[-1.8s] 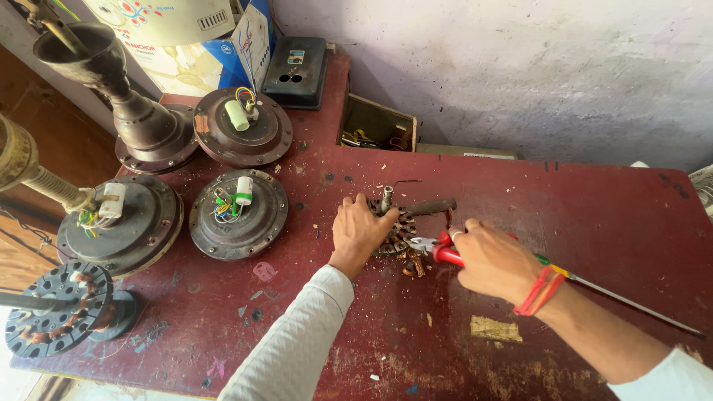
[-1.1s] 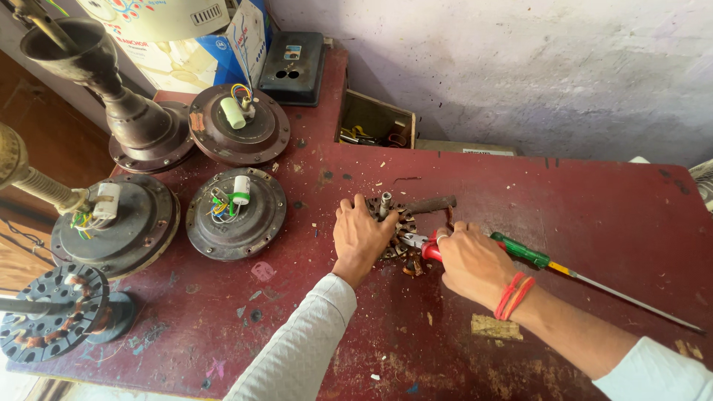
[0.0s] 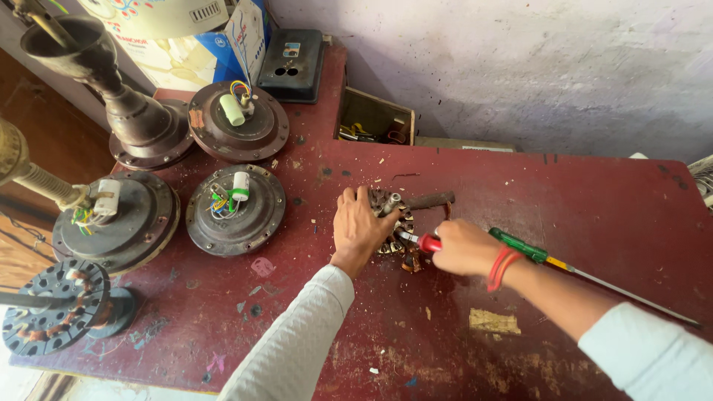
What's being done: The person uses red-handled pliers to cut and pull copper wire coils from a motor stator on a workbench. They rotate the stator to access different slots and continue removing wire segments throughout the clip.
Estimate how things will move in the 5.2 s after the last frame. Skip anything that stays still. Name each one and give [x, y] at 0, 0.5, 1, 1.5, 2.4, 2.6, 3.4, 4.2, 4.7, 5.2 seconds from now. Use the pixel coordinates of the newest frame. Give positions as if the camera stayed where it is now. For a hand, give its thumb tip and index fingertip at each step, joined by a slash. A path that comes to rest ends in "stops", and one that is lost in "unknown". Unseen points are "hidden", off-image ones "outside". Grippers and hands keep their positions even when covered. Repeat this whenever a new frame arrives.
round slotted motor stator with shaft: [387, 225] [385, 223] [385, 222] [367, 203] [361, 209] [364, 211] [382, 219] [378, 209] stops
red-handled cutting pliers: [429, 244] [420, 247] [432, 246] [483, 238] [473, 270] [467, 271] [425, 240] [453, 239] [425, 243] [419, 236]
left hand: [395, 211]/[362, 196] [393, 210]/[358, 194] [394, 210]/[365, 190] [358, 183]/[366, 185] [362, 197]/[390, 198] [361, 198]/[388, 199] [371, 194]/[398, 217] [378, 191]/[346, 190] [388, 202]/[344, 188] [390, 201]/[351, 184]
right hand: [453, 259]/[449, 261] [448, 259]/[442, 259] [444, 265]/[435, 263] [514, 268]/[475, 245] [490, 298]/[470, 285] [480, 303]/[466, 289] [446, 272]/[427, 242] [479, 267]/[464, 217] [459, 272]/[442, 227] [446, 262]/[431, 214]

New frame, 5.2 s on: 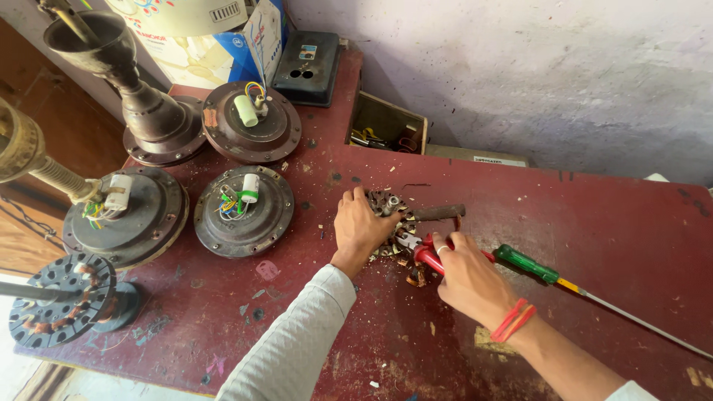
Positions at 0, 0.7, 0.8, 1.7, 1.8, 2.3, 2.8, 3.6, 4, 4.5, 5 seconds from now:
round slotted motor stator with shaft: [387, 223] [387, 228] [386, 227] [362, 212] [363, 213] [374, 224] [381, 231] [387, 249] [391, 240] [385, 236] [386, 232]
red-handled cutting pliers: [427, 253] [434, 258] [433, 260] [475, 287] [474, 288] [435, 264] [430, 257] [476, 191] [446, 218] [435, 240] [444, 290]
left hand: [399, 215]/[360, 195] [395, 218]/[365, 192] [387, 212]/[357, 195] [358, 187]/[389, 196] [358, 188]/[387, 198] [361, 208]/[388, 223] [370, 212]/[391, 231] [386, 227]/[404, 257] [364, 212]/[384, 246] [395, 239]/[350, 183] [401, 273]/[373, 190]
right hand: [453, 281]/[440, 231] [448, 282]/[434, 274] [443, 282]/[441, 281] [478, 314]/[472, 305] [477, 317]/[469, 308] [448, 294]/[450, 290] [435, 281]/[438, 272] [445, 227]/[440, 201] [428, 232]/[431, 217] [410, 255]/[418, 248] [439, 298]/[456, 283]

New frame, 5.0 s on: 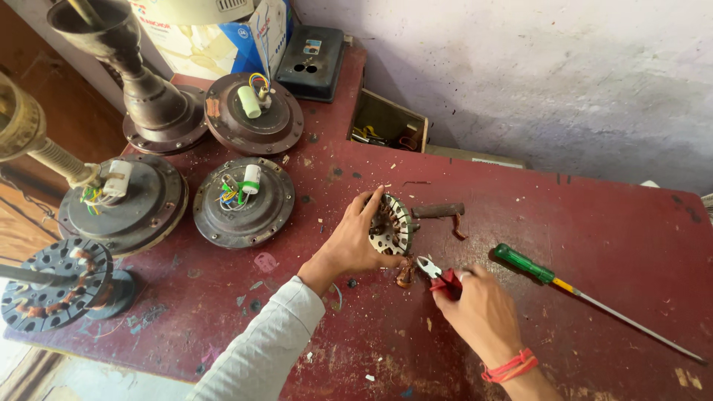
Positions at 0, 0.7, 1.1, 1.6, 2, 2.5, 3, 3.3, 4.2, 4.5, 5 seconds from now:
red-handled cutting pliers: [446, 283] [464, 291] [464, 291] [464, 291] [464, 291] [446, 288] [429, 278] [430, 266] [428, 267] [426, 278] [425, 281]
left hand: [402, 267]/[377, 184] [393, 270]/[369, 189] [392, 271]/[367, 192] [380, 250]/[378, 194] [378, 262]/[378, 190] [385, 260]/[381, 176] [371, 258]/[399, 172] [367, 260]/[402, 178] [372, 279]/[444, 224] [398, 245]/[432, 190] [419, 205]/[408, 206]
right hand: [439, 293]/[456, 279] [397, 253]/[400, 246] [397, 258]/[400, 249] [384, 235]/[390, 230] [385, 241]/[388, 237] [464, 320]/[474, 298] [457, 310]/[446, 302] [456, 294]/[441, 280] [447, 287]/[439, 290] [442, 299]/[438, 296] [444, 309]/[440, 302]

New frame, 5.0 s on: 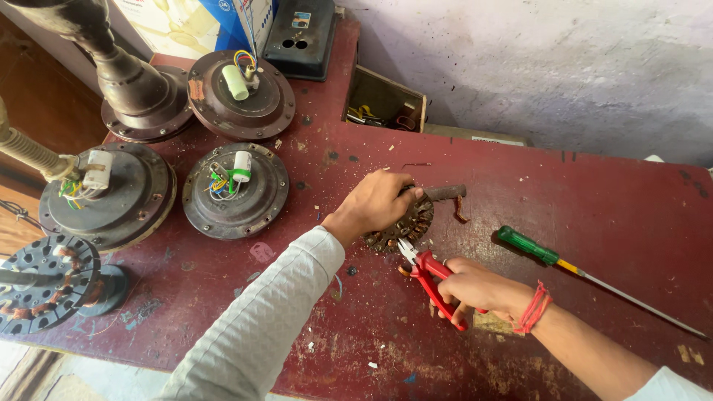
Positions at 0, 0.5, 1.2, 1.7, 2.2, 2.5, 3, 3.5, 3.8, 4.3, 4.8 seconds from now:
round slotted motor stator with shaft: [401, 219] [397, 201] [394, 179] [389, 173] [393, 173] [386, 171] stops
red-handled cutting pliers: [428, 268] [427, 258] [459, 282] [455, 294] stops
long green-handled screwdriver: [575, 270] [575, 270] [575, 270] [584, 274] [527, 269] [516, 294] [520, 287] [504, 293] [514, 291] [529, 292] [528, 279]
left hand: [421, 191]/[410, 192] [414, 163]/[405, 167] [397, 138]/[386, 151] [380, 134]/[373, 147] [386, 134]/[373, 137] [378, 134]/[371, 142] [379, 134]/[372, 143] [373, 130]/[365, 143] [376, 130]/[367, 141] [376, 131]/[367, 144] [376, 134]/[361, 141]
right hand: [448, 297]/[443, 290] [447, 286]/[421, 276] [472, 301]/[468, 266] [544, 229]/[529, 247] [547, 323]/[546, 283] [552, 346]/[543, 307] [568, 335]/[553, 304] [531, 337]/[516, 299] [538, 325]/[518, 296] [573, 326]/[545, 305] [577, 304]/[545, 286]

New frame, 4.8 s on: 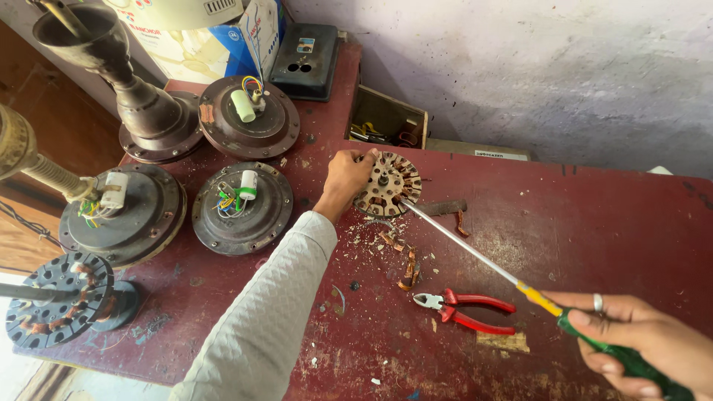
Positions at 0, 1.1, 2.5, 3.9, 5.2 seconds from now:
round slotted motor stator with shaft: [387, 184] [389, 192] [384, 218] [387, 235] [389, 227]
red-handled cutting pliers: [457, 307] [457, 307] [456, 283] [411, 278] [464, 252]
long green-handled screwdriver: [528, 292] [478, 284] [539, 271] stops
left hand: [375, 151]/[362, 157] [372, 170]/[375, 184] [390, 174]/[382, 177] [407, 206]/[398, 200] [387, 220]/[387, 206]
right hand: [577, 317]/[545, 299] [492, 323]/[491, 283] [481, 317]/[471, 311] [407, 311]/[424, 307] [458, 281]/[446, 267]

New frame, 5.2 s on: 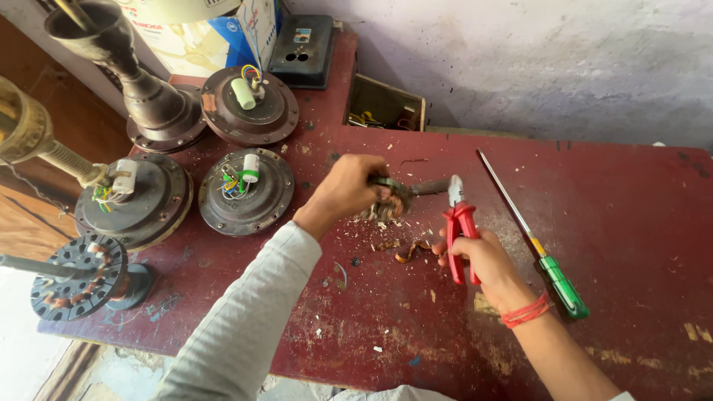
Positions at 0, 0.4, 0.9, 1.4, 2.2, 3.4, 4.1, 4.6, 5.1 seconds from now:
round slotted motor stator with shaft: [385, 197] [376, 196] [369, 204] [373, 210] stops
red-handled cutting pliers: [459, 222] [454, 218] [433, 214] [422, 213] [417, 225] [420, 211] [429, 210] [455, 228] [471, 223]
left hand: [383, 190]/[384, 178] [361, 209]/[367, 196] [376, 201]/[334, 165] [376, 192]/[356, 177] [370, 198]/[361, 176] [375, 199]/[364, 188] [374, 188]/[378, 173] [373, 190]/[369, 185] [372, 196]/[355, 185]
right hand: [453, 247]/[442, 235] [454, 245]/[443, 232] [457, 232]/[442, 197] [446, 227]/[431, 196] [445, 241]/[438, 233] [443, 221]/[430, 199] [449, 226]/[438, 197] [481, 250]/[467, 207] [501, 243]/[479, 206]

